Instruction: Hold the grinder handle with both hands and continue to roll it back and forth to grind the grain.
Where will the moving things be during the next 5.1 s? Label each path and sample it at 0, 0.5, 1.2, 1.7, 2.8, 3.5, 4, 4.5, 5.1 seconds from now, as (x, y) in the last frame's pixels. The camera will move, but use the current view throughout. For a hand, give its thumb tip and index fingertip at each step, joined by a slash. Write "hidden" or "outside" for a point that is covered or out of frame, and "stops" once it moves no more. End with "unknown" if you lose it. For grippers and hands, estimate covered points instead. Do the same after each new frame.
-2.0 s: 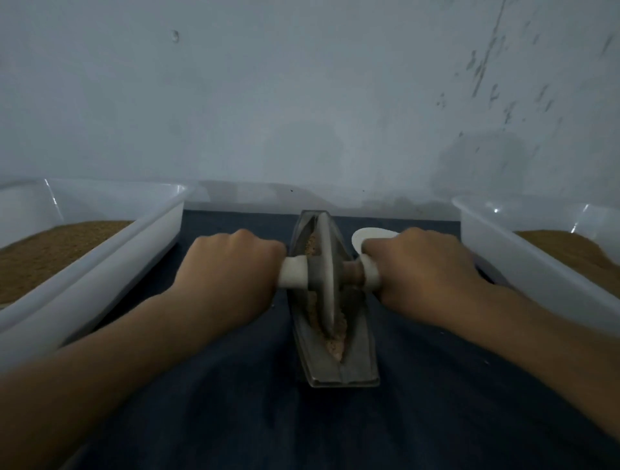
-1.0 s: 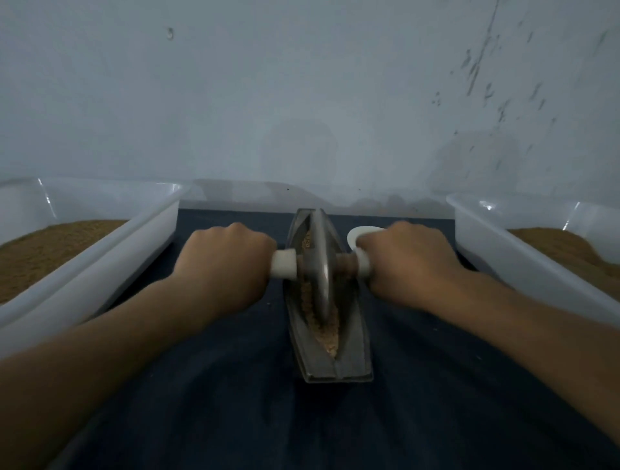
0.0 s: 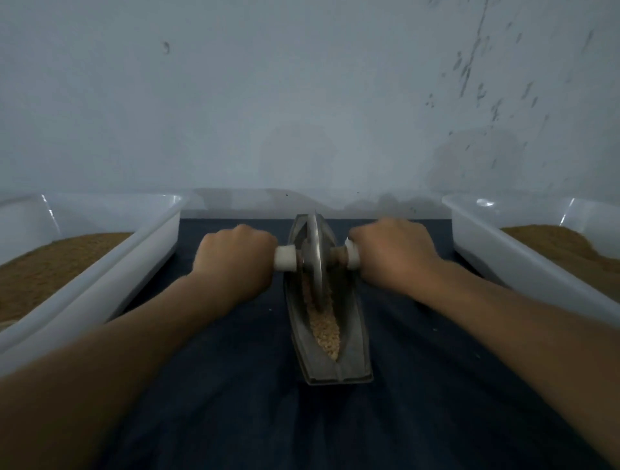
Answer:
metal grinding wheel with white-wrapped handles: (317, 258) (324, 247) (330, 285) (324, 276) (327, 285) (319, 259) (324, 263) (322, 265) (318, 238)
left hand: (266, 258)/(267, 254) (273, 249)/(272, 242) (256, 288)/(254, 277) (260, 279)/(259, 271) (260, 291)/(257, 282) (268, 257)/(265, 254) (265, 266)/(264, 260) (268, 260)/(267, 255) (275, 238)/(274, 235)
right hand: (363, 257)/(362, 252) (365, 259)/(366, 254) (388, 286)/(390, 275) (384, 285)/(384, 271) (386, 283)/(388, 272) (364, 256)/(367, 251) (367, 268)/(370, 261) (363, 265)/(367, 259) (348, 249)/(353, 246)

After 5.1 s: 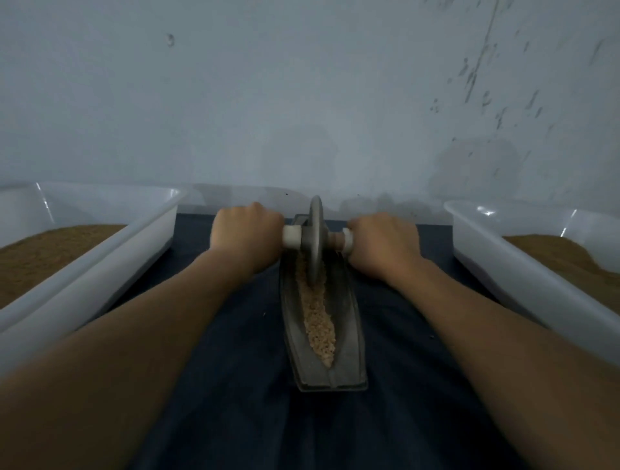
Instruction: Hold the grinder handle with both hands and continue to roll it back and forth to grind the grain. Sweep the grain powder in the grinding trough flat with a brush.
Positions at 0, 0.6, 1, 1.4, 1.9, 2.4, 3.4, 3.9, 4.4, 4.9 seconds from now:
metal grinding wheel with white-wrapped handles: (316, 238) (319, 240) (310, 242) (311, 260) (318, 246) (310, 249) (314, 248) (309, 237) stops
left hand: (273, 237)/(271, 233) (270, 246)/(271, 240) (269, 242)/(268, 242) (262, 259)/(261, 256) (269, 241)/(268, 239) (261, 251)/(259, 252) (267, 245)/(266, 243) stops
right hand: (346, 250)/(352, 248) (357, 258)/(357, 254) (347, 250)/(353, 246) (352, 260)/(358, 253) (361, 251)/(362, 248) (358, 246)/(358, 239) (355, 249)/(354, 241) (350, 240)/(349, 234) (357, 246)/(353, 239) (346, 247)/(337, 212)

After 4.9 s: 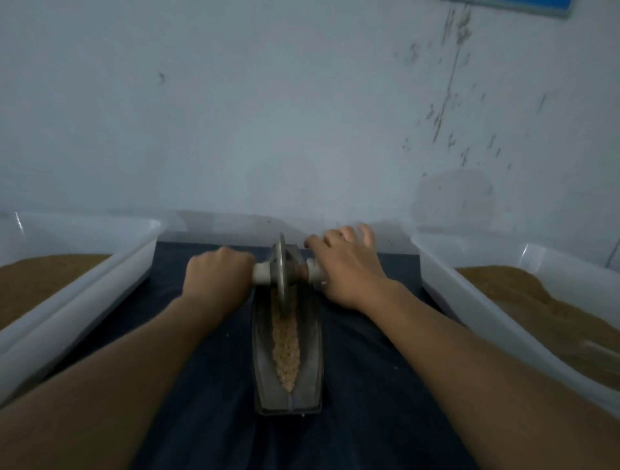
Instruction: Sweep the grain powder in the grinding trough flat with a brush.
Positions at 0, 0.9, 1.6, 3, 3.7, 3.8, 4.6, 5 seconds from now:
metal grinding wheel with white-wrapped handles: (283, 272) (258, 255) (216, 233) (211, 231) (215, 232) stops
orange-handled brush: hidden (347, 230) (291, 250) (285, 244) (280, 290) (282, 289) (283, 268) (280, 285)
left hand: (245, 276)/(244, 274) (236, 280)/(230, 281) (218, 274)/(211, 270) (217, 274)/(207, 269) (218, 275)/(210, 269) (218, 275)/(210, 268) (220, 274)/(211, 268) (218, 276)/(213, 273)
right hand: (319, 279)/(310, 246) (362, 205)/(366, 219) (296, 226)/(301, 246) (282, 208)/(291, 224) (268, 258)/(281, 273) (274, 255)/(285, 270) (278, 239)/(287, 251) (272, 256)/(284, 270)

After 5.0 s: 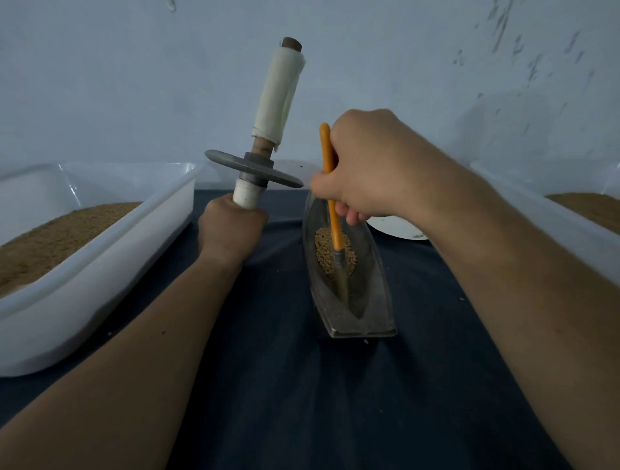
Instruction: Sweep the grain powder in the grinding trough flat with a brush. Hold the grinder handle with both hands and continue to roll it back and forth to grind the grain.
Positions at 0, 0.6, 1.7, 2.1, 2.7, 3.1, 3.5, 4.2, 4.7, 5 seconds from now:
metal grinding wheel with white-wrapped handles: (256, 168) (256, 167) (263, 171) (265, 172) (276, 178) (286, 184) (331, 200) (337, 219) (338, 229) (339, 228)
orange-handled brush: (333, 213) (339, 206) (348, 175) (346, 176) (435, 185) (432, 239) (443, 236) (443, 236) hidden hidden
left hand: (262, 213)/(255, 211) (262, 214)/(254, 209) (266, 215)/(257, 214) (267, 215)/(258, 212) (268, 215)/(263, 216) (269, 211)/(267, 210) (287, 211)/(286, 209) (295, 227)/(294, 219) (277, 239)/(276, 232) (287, 243)/(285, 224)
right hand: (323, 180)/(338, 195) (328, 171)/(344, 181) (347, 145)/(358, 167) (348, 143)/(359, 167) (436, 194)/(425, 184) (450, 270)/(411, 225) (450, 219)/(431, 141) (376, 231)/(381, 224) (384, 241)/(390, 229) (372, 244)/(373, 224)

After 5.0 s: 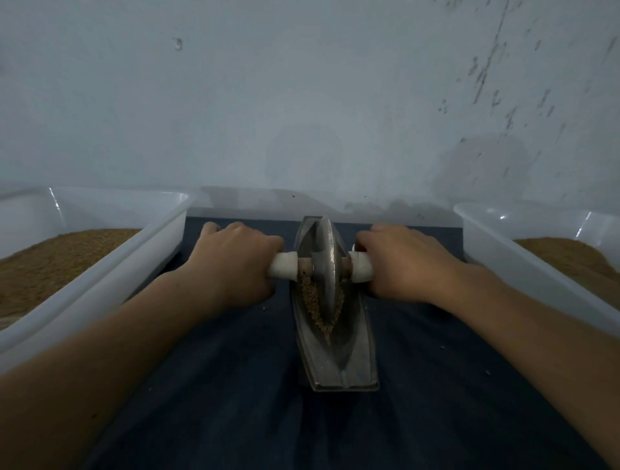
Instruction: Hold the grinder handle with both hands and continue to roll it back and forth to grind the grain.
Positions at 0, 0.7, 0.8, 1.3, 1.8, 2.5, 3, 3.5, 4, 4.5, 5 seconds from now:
metal grinding wheel with white-wrapped handles: (327, 266) (329, 269) (330, 269) (332, 268) (331, 272) (330, 265) (330, 268) (331, 272) (333, 277) stops
left hand: (275, 280)/(274, 261) (272, 277)/(267, 265) (276, 274)/(271, 263) (272, 267)/(265, 261) (269, 276)/(260, 271) (272, 258)/(265, 258) (270, 266)/(265, 263) (274, 267)/(265, 267) (273, 278)/(263, 268) (271, 273)/(266, 265) (262, 282)/(260, 269)
right hand: (359, 284)/(361, 263) (386, 279)/(395, 273) (384, 279)/(394, 274) (368, 278)/(381, 273) (374, 289)/(376, 279) (363, 270)/(381, 267) (373, 276)/(386, 272) (369, 280)/(380, 275) (374, 284)/(395, 278) (372, 283)/(390, 277) (382, 288)/(396, 280)

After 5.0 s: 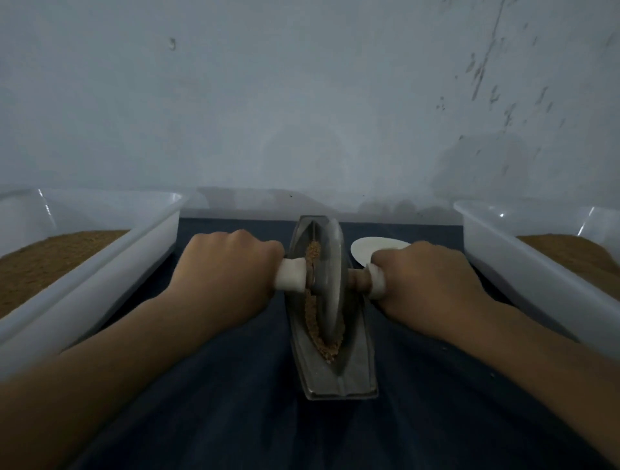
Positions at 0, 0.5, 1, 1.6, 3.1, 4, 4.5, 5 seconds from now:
metal grinding wheel with white-wrapped handles: (331, 278) (327, 277) (325, 283) (328, 280) (324, 269) (323, 237) (315, 238) (316, 243)
left hand: (257, 283)/(254, 270) (263, 287)/(260, 276) (261, 297)/(260, 282) (260, 292)/(256, 283) (264, 279)/(263, 269) (277, 234)/(277, 228) (272, 245)/(269, 246) (271, 243)/(269, 245)
right hand: (381, 287)/(396, 279) (376, 285)/(391, 275) (386, 292)/(392, 278) (381, 283)/(388, 273) (377, 276)/(382, 267) (356, 247)/(360, 242) (358, 242)/(360, 235) (355, 243)/(358, 236)

